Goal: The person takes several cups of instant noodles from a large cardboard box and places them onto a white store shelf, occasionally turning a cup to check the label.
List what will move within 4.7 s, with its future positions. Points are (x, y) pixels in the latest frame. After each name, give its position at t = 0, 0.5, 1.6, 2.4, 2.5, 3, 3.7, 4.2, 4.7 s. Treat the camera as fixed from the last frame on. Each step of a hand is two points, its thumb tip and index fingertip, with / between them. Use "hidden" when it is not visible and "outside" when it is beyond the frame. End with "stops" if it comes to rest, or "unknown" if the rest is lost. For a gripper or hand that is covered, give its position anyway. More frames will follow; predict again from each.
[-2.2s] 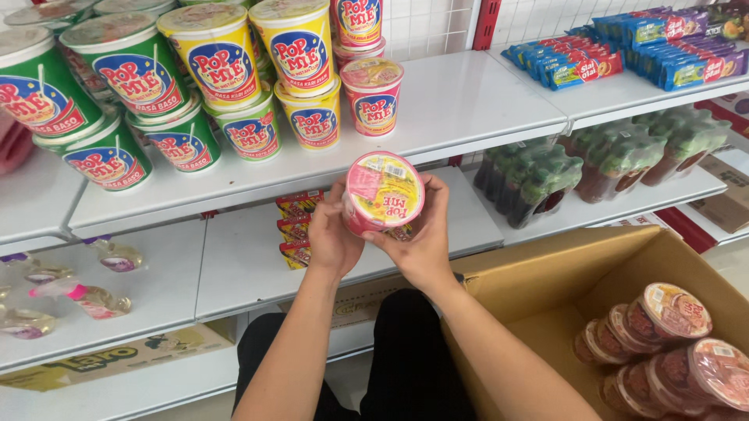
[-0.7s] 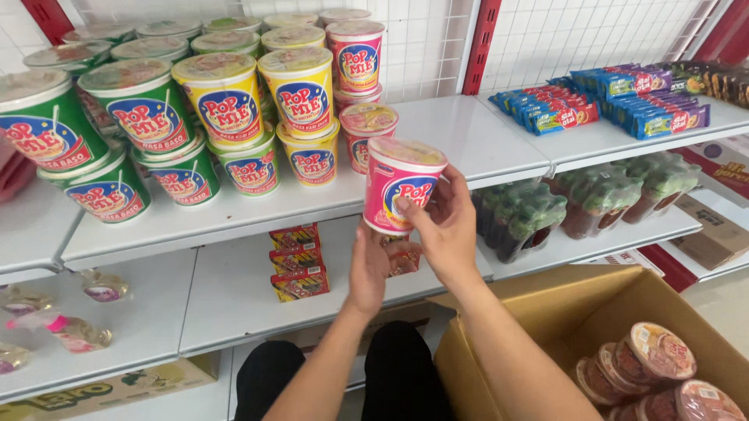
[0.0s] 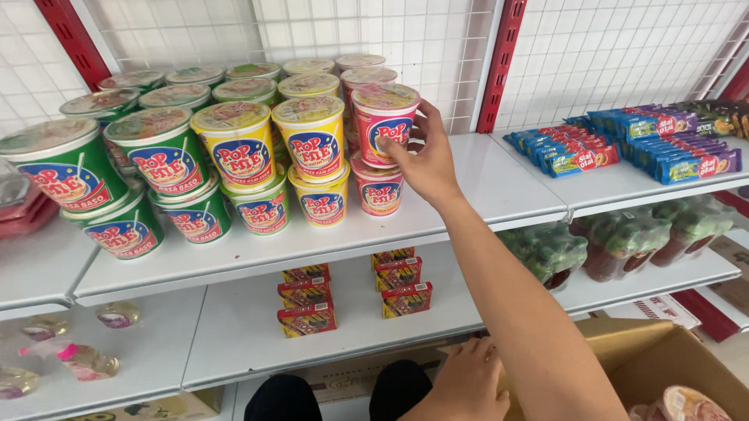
pink Pop Mie noodle cup: (385, 126) (378, 131) hidden hidden hidden hidden hidden hidden (391, 150)
red and white Pop Mie cup: hidden hidden outside outside outside outside outside (678, 380) (500, 300)
left hand: (508, 390)/(508, 351) (509, 386)/(508, 341) outside/(632, 420) outside outside outside outside (626, 335)/(673, 376) (479, 294)/(490, 283)
right hand: (380, 139)/(410, 100) (372, 143)/(405, 107) outside outside outside outside outside (707, 407)/(692, 340) (521, 289)/(533, 275)

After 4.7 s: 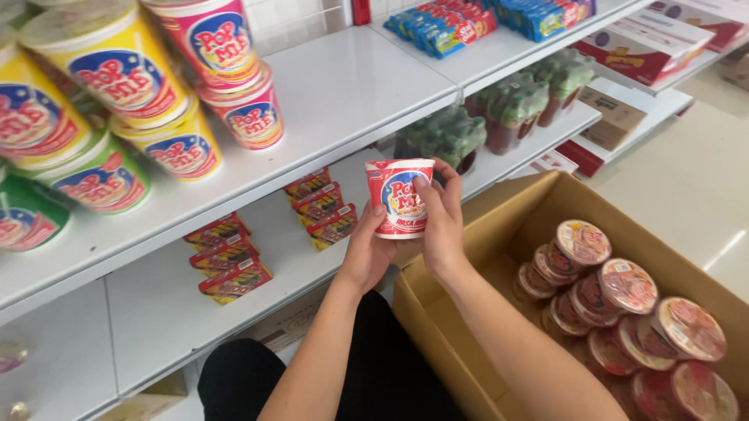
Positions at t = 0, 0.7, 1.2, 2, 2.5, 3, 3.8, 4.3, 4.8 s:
red and white Pop Mie cup: (400, 199) (334, 214) (336, 213) (329, 209) (326, 214) (320, 216) (330, 213) (394, 166) (399, 56)
left hand: (384, 200)/(395, 186) (301, 215)/(330, 198) (309, 223)/(333, 204) (307, 219)/(313, 199) (294, 225)/(296, 210) (320, 231)/(297, 208) (338, 235)/(291, 200) (349, 219)/(349, 167) (351, 151)/(358, 127)
right hand: (421, 182)/(432, 165) (315, 247)/(366, 182) (348, 231)/(371, 197) (352, 223)/(365, 197) (340, 233)/(362, 195) (354, 220)/(355, 195) (361, 223)/(358, 187) (352, 195)/(420, 150) (369, 98)/(420, 36)

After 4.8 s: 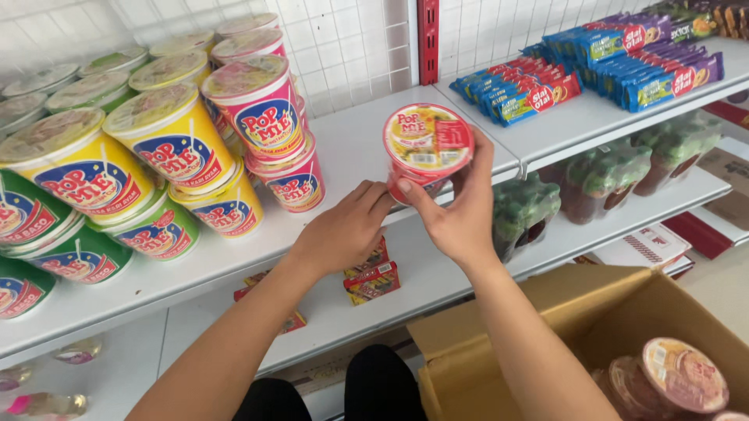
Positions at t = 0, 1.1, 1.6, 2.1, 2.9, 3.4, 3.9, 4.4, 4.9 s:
red and white Pop Mie cup: (426, 152) (331, 93) (328, 96) (330, 96) (327, 96) (328, 104) (328, 104) hidden hidden
left hand: (381, 227)/(392, 202) (373, 239)/(388, 214) (376, 242)/(388, 216) (377, 243)/(390, 216) (368, 246)/(387, 217) (366, 252)/(389, 224) (388, 264)/(399, 222) outside/(585, 405) outside
right hand: (397, 185)/(460, 125) (316, 103)/(346, 71) (318, 115)/(346, 81) (318, 120)/(347, 81) (319, 122)/(344, 85) (331, 128)/(368, 84) (517, 228)/(538, 189) outside outside

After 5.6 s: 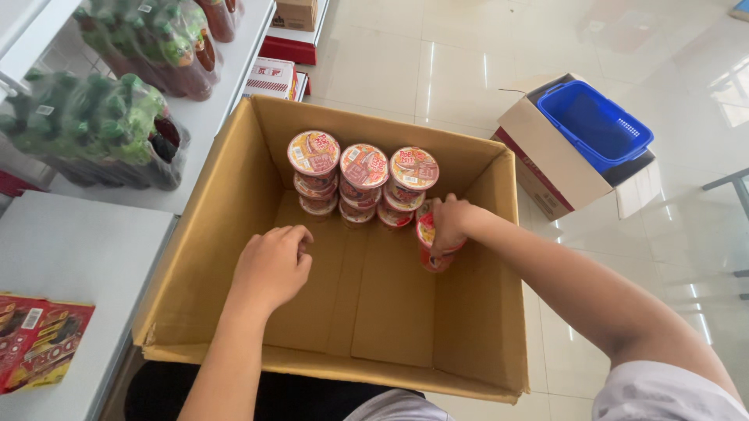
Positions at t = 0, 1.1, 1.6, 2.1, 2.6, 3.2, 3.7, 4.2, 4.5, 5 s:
red and white Pop Mie cup: (437, 239) (254, 190) (272, 188) (267, 186) (250, 186) (241, 186) (250, 216) (249, 207) (237, 214) (238, 208)
left hand: (299, 256)/(308, 245) (301, 221)/(257, 193) (300, 238)/(260, 189) (299, 223)/(258, 186) (287, 211)/(259, 183) (276, 209)/(246, 178) (277, 223)/(241, 177) (275, 225)/(233, 181) (260, 220)/(226, 175) (262, 216)/(227, 176)
right hand: (434, 264)/(442, 210) (298, 205)/(301, 142) (310, 185)/(314, 156) (303, 193)/(304, 152) (320, 173)/(304, 157) (317, 178)/(297, 158) (302, 199)/(288, 162) (301, 202)/(290, 168) (296, 217)/(292, 162) (291, 222)/(298, 169)

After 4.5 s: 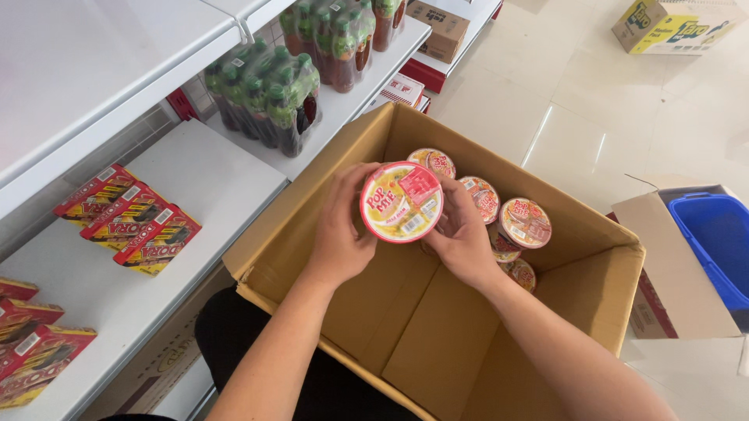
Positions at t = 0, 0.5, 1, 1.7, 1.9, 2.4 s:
red and white Pop Mie cup: (401, 203) (401, 199) (408, 187) (408, 199) (413, 191) (423, 201)
left hand: (381, 215)/(376, 165) (384, 212)/(373, 166) (407, 225)/(372, 178) (397, 222)/(384, 186) (392, 228)/(392, 184) (374, 237)/(385, 205)
right hand: (410, 225)/(427, 174) (403, 228)/(428, 182) (431, 209)/(422, 185) (440, 188)/(413, 216) (430, 210)/(412, 198) (408, 237)/(440, 178)

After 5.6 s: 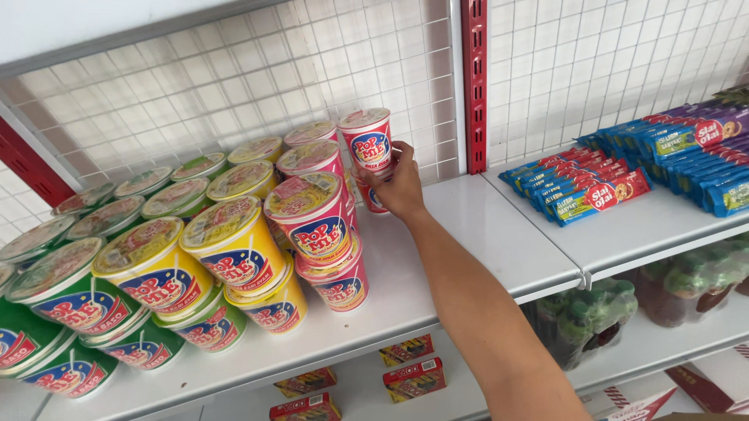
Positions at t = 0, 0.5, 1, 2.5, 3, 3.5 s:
right hand: (358, 175)/(392, 144) (356, 179)/(390, 142) (388, 200)/(427, 162) outside outside outside

